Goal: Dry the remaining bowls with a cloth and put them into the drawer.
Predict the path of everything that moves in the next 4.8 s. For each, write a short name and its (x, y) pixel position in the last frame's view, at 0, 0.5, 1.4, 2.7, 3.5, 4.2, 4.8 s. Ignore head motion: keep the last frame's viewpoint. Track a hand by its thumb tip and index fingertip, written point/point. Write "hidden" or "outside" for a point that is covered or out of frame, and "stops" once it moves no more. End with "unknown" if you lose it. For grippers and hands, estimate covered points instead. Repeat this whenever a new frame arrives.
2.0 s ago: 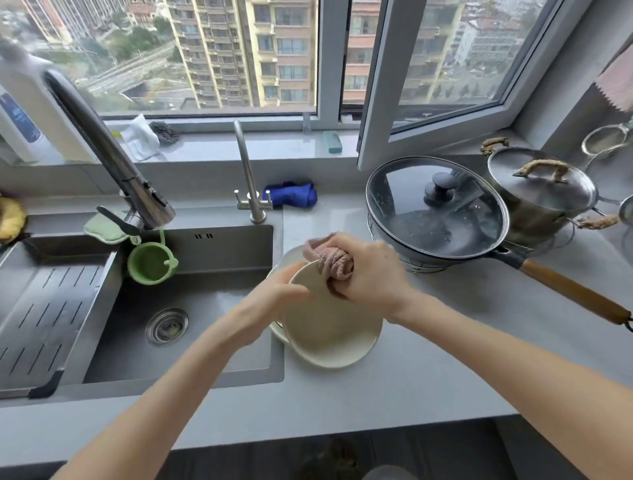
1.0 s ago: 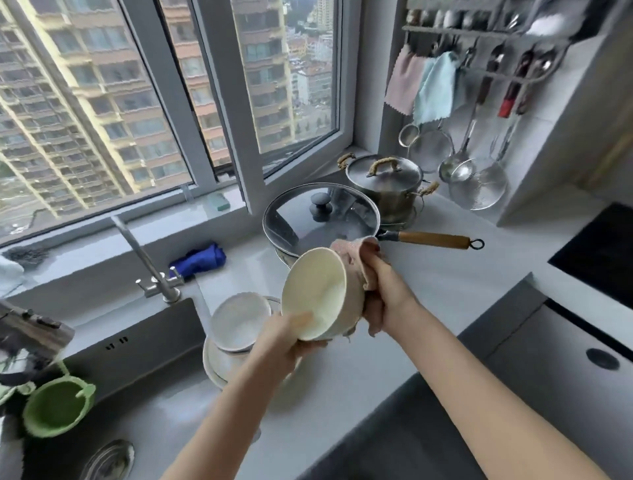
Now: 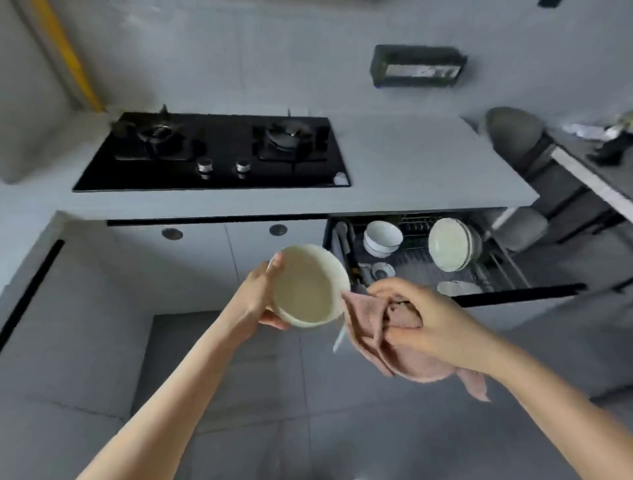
pink cloth: (401, 341) (470, 303) (430, 300) (213, 308) outside outside outside
cream bowl: (308, 286) (442, 255) (418, 290) hidden hidden hidden hidden
left hand: (281, 248)/(293, 262) (429, 232)/(433, 246) (367, 245)/(369, 248) (191, 316)/(173, 305) outside outside unknown
right hand: (380, 339)/(360, 297) (453, 273)/(444, 271) (416, 292)/(425, 291) (165, 306)/(159, 302) outside outside outside

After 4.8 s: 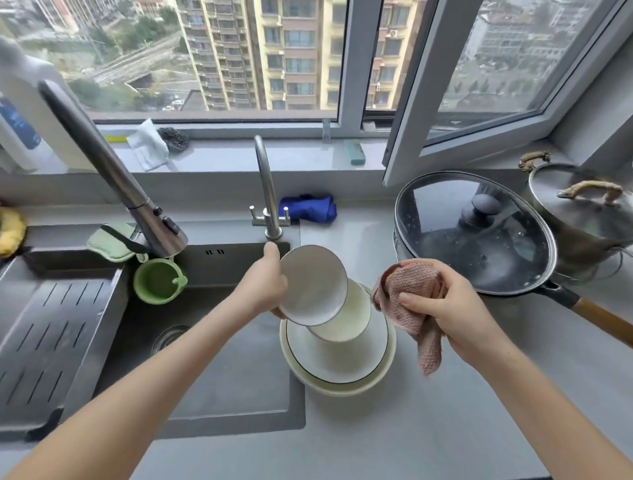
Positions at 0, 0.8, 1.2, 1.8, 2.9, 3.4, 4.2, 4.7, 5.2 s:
pink cloth: (411, 302) (278, 288) (194, 330) (199, 358) (284, 282) (260, 357) (267, 256) (217, 354) (234, 392)
white patterned bowl: (312, 285) (225, 290) (201, 343) (205, 365) (239, 340) (238, 359) (233, 343) (232, 356) (239, 403)
left hand: (272, 272)/(279, 265) (197, 293)/(206, 264) (179, 294)/(199, 314) (175, 300)/(212, 320) (208, 300)/(228, 324) (216, 315)/(242, 322) (200, 300)/(225, 320) (211, 308)/(239, 327) (237, 332)/(252, 364)
right hand: (399, 301)/(399, 271) (262, 283)/(278, 254) (211, 354)/(203, 369) (197, 373)/(190, 339) (292, 269)/(288, 270) (251, 347)/(260, 302) (283, 247)/(273, 229) (209, 367)/(219, 328) (261, 402)/(225, 417)

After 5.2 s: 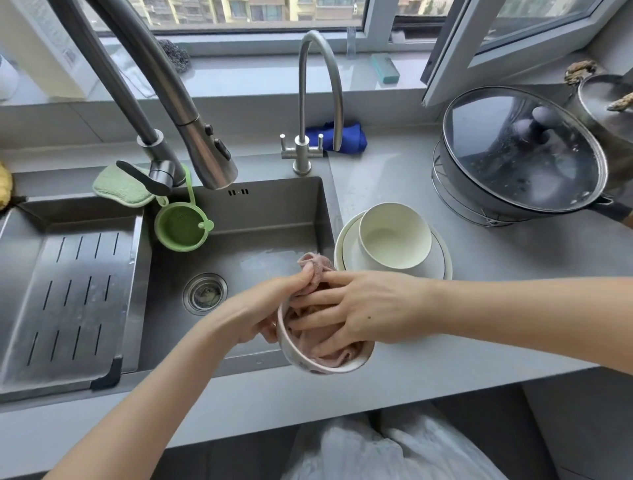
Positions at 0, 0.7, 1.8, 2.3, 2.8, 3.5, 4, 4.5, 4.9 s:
pink cloth: (318, 322) (413, 259) outside hidden hidden hidden outside outside outside
white patterned bowl: (324, 332) (306, 277) outside hidden hidden hidden outside outside outside
left hand: (319, 262)/(332, 294) (283, 271)/(295, 277) outside outside outside unknown
right hand: (348, 328)/(315, 344) (431, 257)/(399, 233) outside unknown

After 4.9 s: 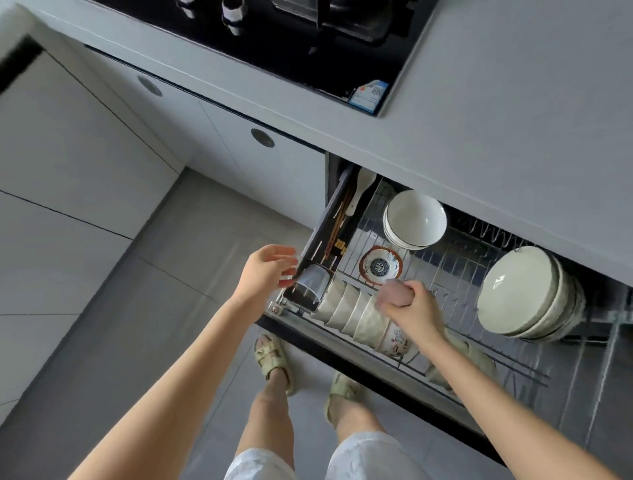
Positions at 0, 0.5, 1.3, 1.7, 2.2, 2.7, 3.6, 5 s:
pink cloth: (394, 295) outside outside outside outside outside outside outside
left hand: (289, 262)/(296, 252) outside outside outside outside outside outside outside
right hand: (377, 304)/(401, 285) outside outside outside outside outside outside outside

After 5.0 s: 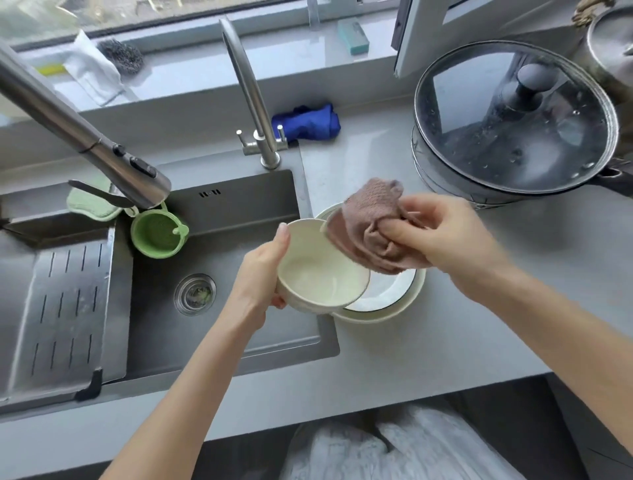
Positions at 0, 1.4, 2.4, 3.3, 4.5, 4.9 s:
pink cloth: (374, 230) (318, 293) (402, 221) (408, 252) outside outside
cream bowl: (320, 267) (310, 286) (282, 235) (366, 240) outside hidden
left hand: (287, 224)/(306, 253) (303, 225)/(316, 258) (243, 211)/(271, 218) (374, 203)/(368, 210) outside unknown
right hand: (375, 227)/(374, 226) (301, 289)/(293, 282) (431, 191)/(410, 176) (381, 222)/(416, 134) outside unknown

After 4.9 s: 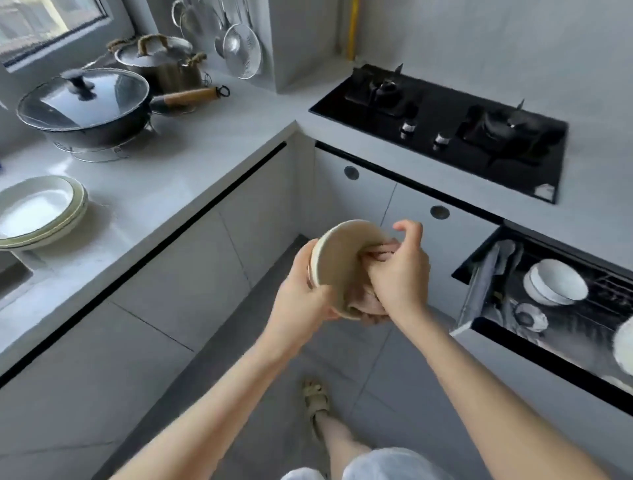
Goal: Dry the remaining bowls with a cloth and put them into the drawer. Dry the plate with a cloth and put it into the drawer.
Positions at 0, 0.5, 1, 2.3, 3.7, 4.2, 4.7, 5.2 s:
pink cloth: (370, 292) outside outside outside (65, 284) outside outside outside
cream bowl: (348, 268) (575, 375) outside outside hidden hidden hidden hidden
left hand: (335, 296)/(348, 239) (539, 374)/(581, 344) outside (625, 339)/(628, 338) (17, 269)/(27, 268) outside outside outside
right hand: (368, 251)/(388, 224) (608, 350)/outside outside outside (40, 225)/(65, 184) outside unknown

